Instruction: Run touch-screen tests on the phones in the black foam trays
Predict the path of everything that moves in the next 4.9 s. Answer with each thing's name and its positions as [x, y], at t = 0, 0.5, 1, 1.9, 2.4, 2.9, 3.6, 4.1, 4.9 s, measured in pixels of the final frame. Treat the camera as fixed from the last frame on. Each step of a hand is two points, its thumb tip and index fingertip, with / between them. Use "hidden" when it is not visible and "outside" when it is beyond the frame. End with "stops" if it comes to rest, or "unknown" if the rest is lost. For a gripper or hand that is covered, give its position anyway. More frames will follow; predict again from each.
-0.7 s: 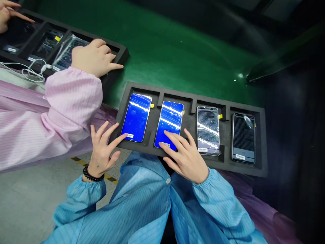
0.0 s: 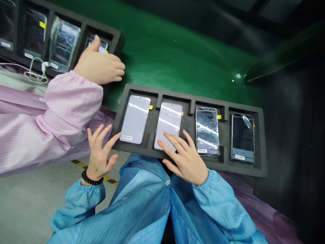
smartphone with protective film: [169, 127] [169, 127] [170, 125] [184, 176] [193, 204] [196, 216] [199, 198] [209, 202] [200, 189]
left hand: [117, 154]/[121, 132] [118, 147]/[122, 122] [158, 129]/[158, 106] [190, 171]/[189, 145] [195, 202]/[201, 173] [195, 216]/[205, 185] [196, 179]/[204, 162] [210, 182]/[215, 165] [198, 170]/[203, 156]
right hand: [164, 158]/[158, 142] [179, 139]/[174, 130] [179, 99]/[175, 106] [227, 163]/[233, 173] outside outside [233, 176]/[221, 184] [250, 150]/[220, 157] [233, 135]/[221, 149]

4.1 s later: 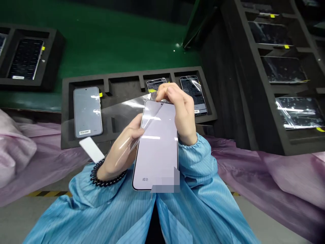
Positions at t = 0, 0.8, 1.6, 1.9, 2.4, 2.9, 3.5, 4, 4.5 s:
smartphone with protective film: [156, 145] [150, 139] [130, 103] stops
smartphone with protective film: [87, 112] [87, 112] [94, 115] [91, 114] [87, 112] [141, 131] [146, 141] [147, 144] [154, 136]
left hand: [149, 127]/[159, 115] [139, 123]/[148, 113] [100, 90]/[105, 89] [82, 86]/[85, 90] [76, 100]/[78, 99] [131, 125]/[128, 110] [134, 140]/[133, 122] [131, 142]/[132, 124] [148, 135]/[149, 121]
right hand: [167, 86]/[155, 105] [160, 82]/[155, 98] [185, 92]/[178, 95] [183, 93]/[176, 95] [181, 93]/[174, 96] [165, 102]/[168, 111] [160, 155]/[163, 153] [166, 166]/[163, 163] [157, 109]/[158, 123]

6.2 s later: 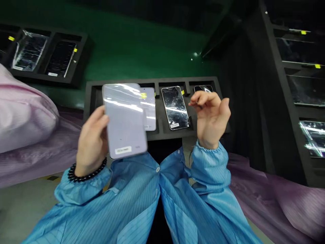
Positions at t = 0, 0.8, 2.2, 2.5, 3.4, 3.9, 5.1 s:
smartphone with protective film: [125, 121] [112, 111] stops
left hand: [110, 116]/[116, 108] [92, 142]/[95, 126] [101, 147]/[102, 127] [101, 147]/[102, 127] [99, 147]/[96, 124] [95, 119]/[96, 94] [111, 118]/[116, 103]
right hand: [227, 96]/[197, 108] [147, 131]/[141, 127] [142, 136]/[139, 127] [141, 136]/[138, 126] [140, 135]/[136, 121] [159, 106]/[153, 98] [153, 112]/[149, 100]

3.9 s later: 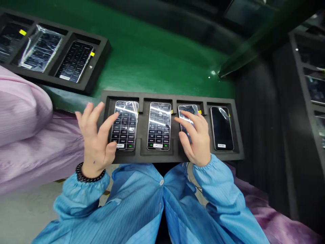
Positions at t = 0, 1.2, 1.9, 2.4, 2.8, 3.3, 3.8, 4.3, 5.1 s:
black foam tray of phones: [174, 127] [174, 127] [174, 127] [174, 127] [174, 127] [176, 122] [175, 120] [175, 119] [175, 114]
left hand: [115, 145]/[117, 114] [126, 137]/[131, 119] [142, 158]/[151, 143] [113, 130]/[124, 114] [114, 119]/[113, 101] [112, 124]/[96, 104] [114, 126]/[96, 107] [111, 131]/[97, 112] [126, 120]/[124, 99]
right hand: [181, 131]/[174, 121] [170, 133]/[167, 119] [237, 139]/[252, 125] [188, 138]/[184, 125] [169, 125]/[166, 115] [172, 128]/[168, 117] [169, 140]/[164, 142] [181, 133]/[172, 127] [167, 123]/[166, 110]

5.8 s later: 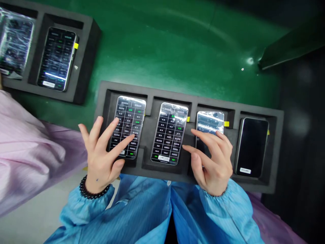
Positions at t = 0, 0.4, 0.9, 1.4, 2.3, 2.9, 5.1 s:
smartphone with protective film: [170, 134] [170, 134] [170, 134] [170, 134] [174, 44] [142, 20] hidden
smartphone with protective film: [127, 127] [127, 127] [127, 127] [127, 127] outside outside hidden
black foam tray of phones: [189, 137] [189, 137] [189, 137] [183, 139] [192, 79] [164, 41] hidden
black foam tray of phones: outside outside outside outside outside outside [209, 177]
left hand: [123, 160]/[135, 134] [130, 160]/[136, 129] [135, 166]/[132, 132] [156, 165]/[170, 149] [125, 87]/[116, 73] [119, 89]/[124, 88] [168, 193]/[177, 197]
right hand: [195, 151]/[183, 148] [192, 149]/[182, 145] [213, 154]/[208, 136] [273, 176]/[299, 163] [212, 134]/[246, 124] [210, 92]/[223, 80] unknown

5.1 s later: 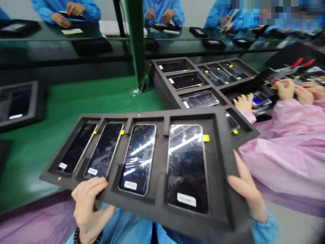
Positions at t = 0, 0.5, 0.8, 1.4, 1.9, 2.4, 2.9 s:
black foam tray of phones: [150, 161] [90, 153] [91, 152] [91, 152] [92, 155] [97, 163] [97, 163]
left hand: [110, 190]/[110, 184] [112, 157]/[108, 135] [125, 139]/[122, 117] [125, 137]/[123, 118] [115, 130]/[114, 119] [122, 158]/[118, 126] [111, 134]/[115, 126]

